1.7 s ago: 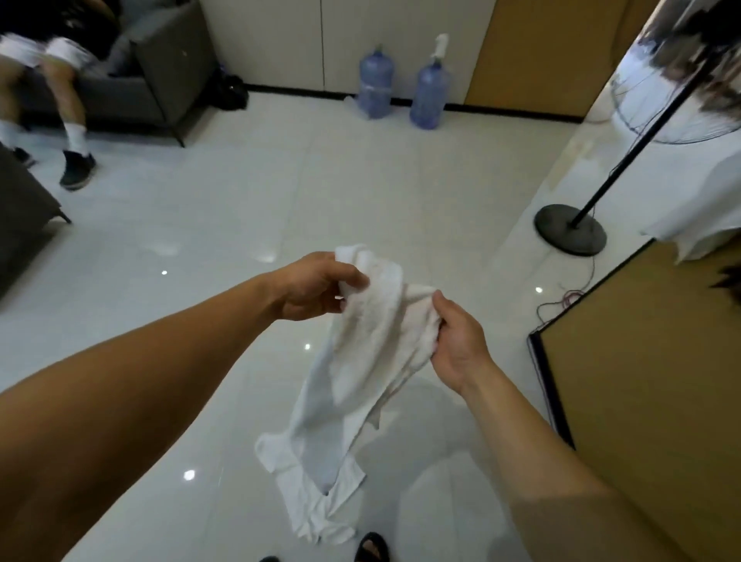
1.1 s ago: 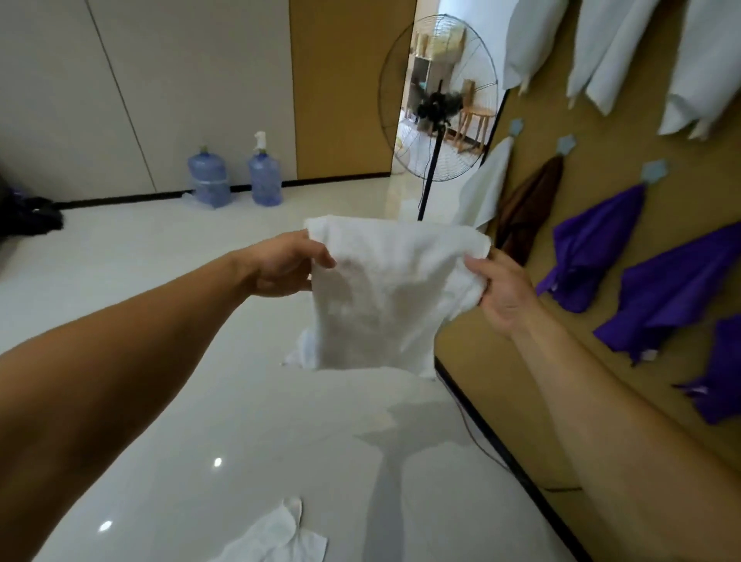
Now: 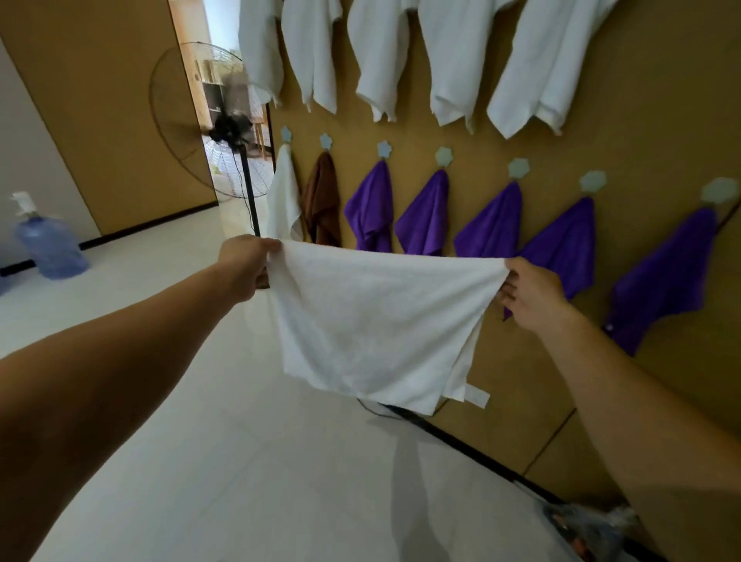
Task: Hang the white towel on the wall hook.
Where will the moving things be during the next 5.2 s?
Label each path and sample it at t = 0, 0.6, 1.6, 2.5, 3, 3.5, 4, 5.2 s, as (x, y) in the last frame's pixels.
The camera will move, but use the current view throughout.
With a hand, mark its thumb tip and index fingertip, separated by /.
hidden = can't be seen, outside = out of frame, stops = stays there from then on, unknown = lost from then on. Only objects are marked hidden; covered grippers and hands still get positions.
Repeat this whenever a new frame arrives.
white towel: (376, 324) (477, 320) (522, 257) (683, 167) (687, 58) (681, 26) (672, 49) (673, 30)
left hand: (281, 250)/(276, 251) (369, 230)/(373, 219) (478, 152)/(476, 146) (689, 34)/(666, 44) outside outside outside outside
right hand: (502, 264)/(497, 267) (585, 257)/(572, 255) (675, 186)/(667, 188) outside outside outside outside outside

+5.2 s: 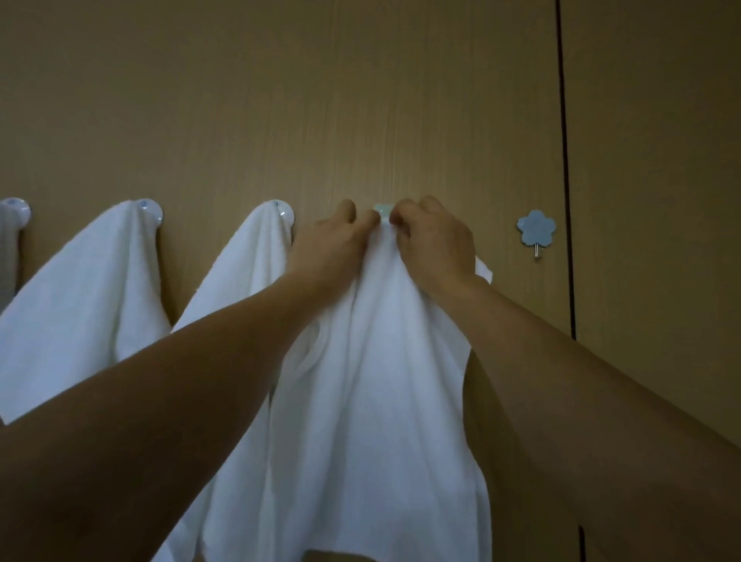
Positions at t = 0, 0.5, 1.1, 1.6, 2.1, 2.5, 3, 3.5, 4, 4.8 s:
white towel: (388, 400) (385, 425) (388, 455) (409, 454) (369, 445) (385, 459) (408, 468) stops
left hand: (368, 236)/(365, 224) (375, 250)/(361, 271) (388, 340)/(363, 314) (336, 353)/(345, 347) (375, 371)/(348, 333) (357, 517)/(326, 447) outside unknown
right hand: (403, 222)/(395, 221) (391, 244)/(402, 270) (383, 314)/(410, 304) (395, 323)/(406, 324) (413, 361)/(405, 360) (423, 502)/(422, 478) outside unknown

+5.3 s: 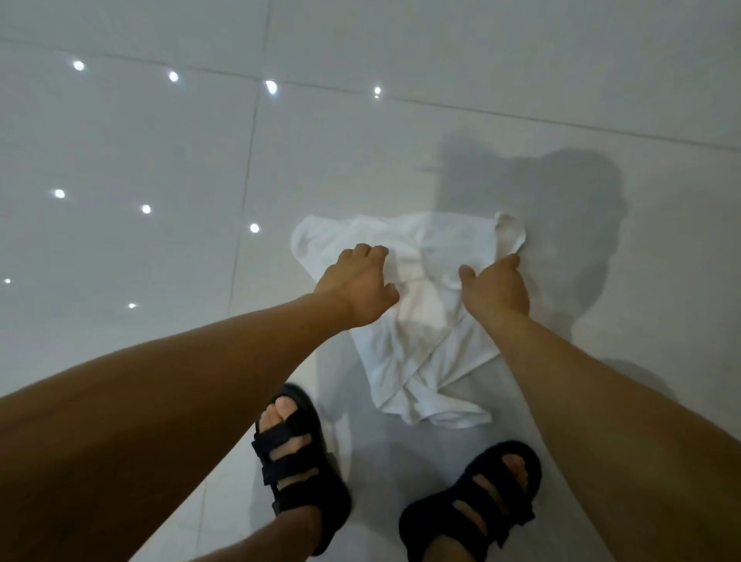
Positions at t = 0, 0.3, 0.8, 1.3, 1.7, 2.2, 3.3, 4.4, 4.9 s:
left hand: (393, 282)/(381, 246) (411, 301)/(395, 218) unknown
right hand: (469, 267)/(504, 269) (477, 252)/(491, 269) unknown

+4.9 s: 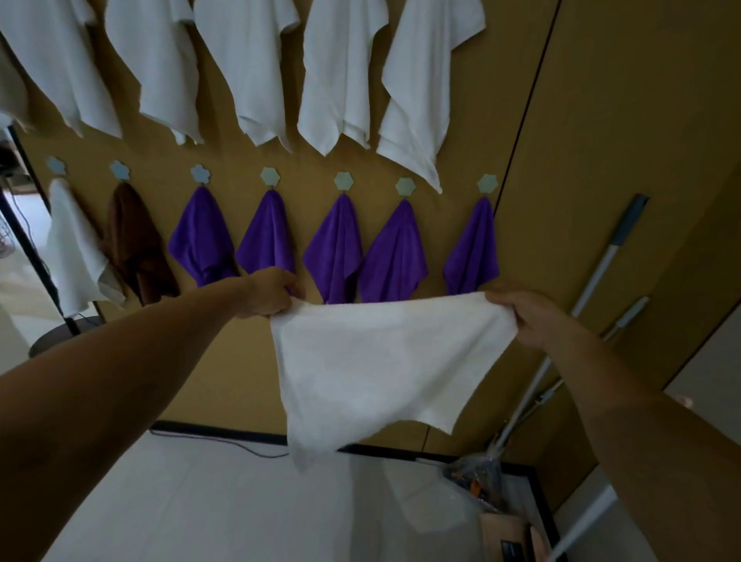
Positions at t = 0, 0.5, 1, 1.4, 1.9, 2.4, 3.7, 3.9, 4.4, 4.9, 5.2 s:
white towel: (382, 362) (368, 368) (367, 348) (387, 370) (426, 305) (487, 288) (483, 139) (496, 111) (505, 97) (516, 104) (511, 97)
left hand: (276, 302)/(299, 300) (275, 276)/(272, 274) (289, 260)/(281, 262) (307, 286)/(306, 280) (351, 216)/(341, 227) (421, 149)/(431, 146) (515, 1)/(499, 16) outside outside outside outside/(528, 6)
right hand: (484, 293)/(485, 286) (484, 292)/(483, 286) (490, 290)/(480, 287) (459, 286)/(471, 292) (507, 239)/(519, 247) (559, 175)/(555, 184) (538, 15)/(549, 22) outside outside outside outside

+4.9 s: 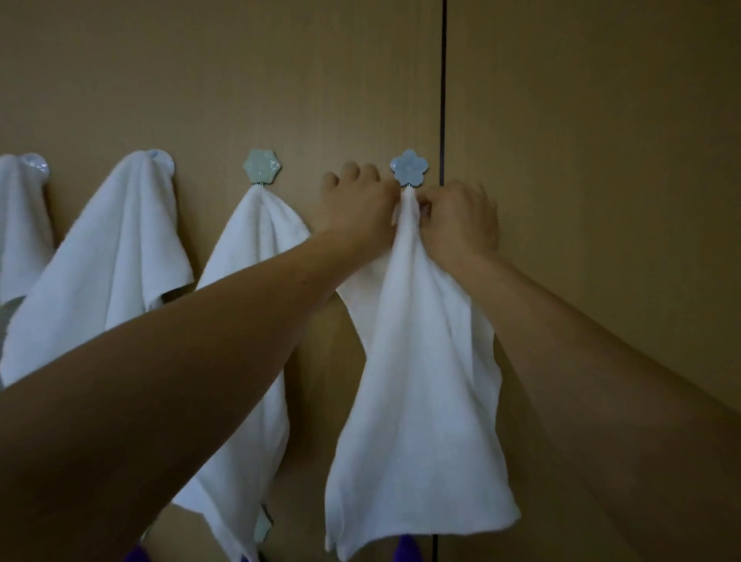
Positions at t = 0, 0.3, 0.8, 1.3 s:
white towel: (417, 377) (402, 372) (413, 384) (401, 364)
left hand: (396, 204)/(382, 195) (392, 232)/(393, 255) (406, 274)/(390, 282) (343, 468)/(342, 471)
right hand: (426, 203)/(416, 212) (413, 225)/(415, 237) (414, 305)/(414, 283) (400, 468)/(420, 440)

